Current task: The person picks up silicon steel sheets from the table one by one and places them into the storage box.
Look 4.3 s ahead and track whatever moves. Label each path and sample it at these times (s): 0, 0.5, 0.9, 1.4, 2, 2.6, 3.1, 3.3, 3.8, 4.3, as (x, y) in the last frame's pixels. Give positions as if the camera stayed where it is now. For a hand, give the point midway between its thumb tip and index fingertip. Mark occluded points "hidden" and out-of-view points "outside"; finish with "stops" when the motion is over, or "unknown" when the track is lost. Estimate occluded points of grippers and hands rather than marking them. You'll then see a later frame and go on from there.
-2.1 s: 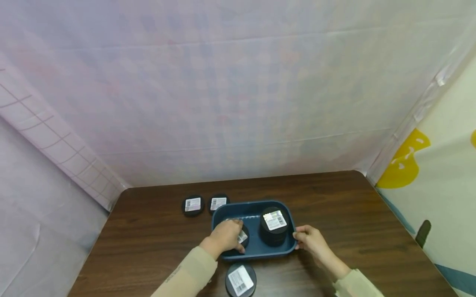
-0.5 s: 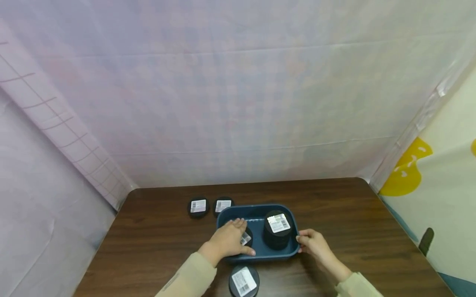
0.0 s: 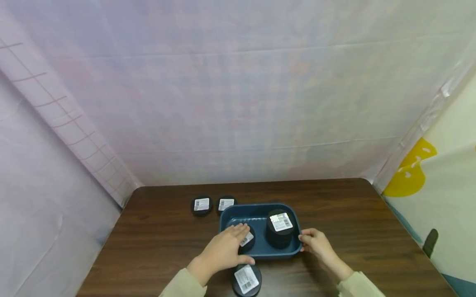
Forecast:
left hand: (250, 244) (250, 259) (253, 274) (254, 284) (251, 281) (249, 280) (249, 281) stops

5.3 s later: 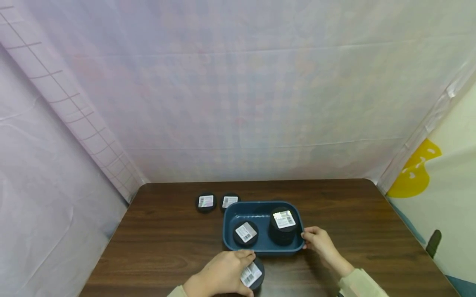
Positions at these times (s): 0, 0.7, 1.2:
larger black round disc with white barcode label: (250, 273) (251, 256) (246, 238)
left hand: (252, 273) (253, 256) (248, 239)

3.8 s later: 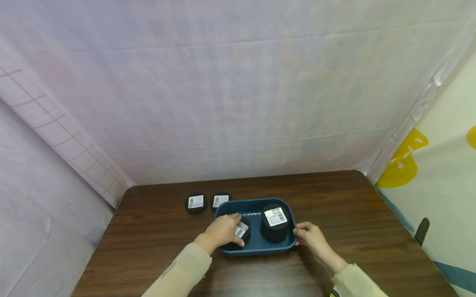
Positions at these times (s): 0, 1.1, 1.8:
left hand: (241, 229) (241, 228) (233, 218)

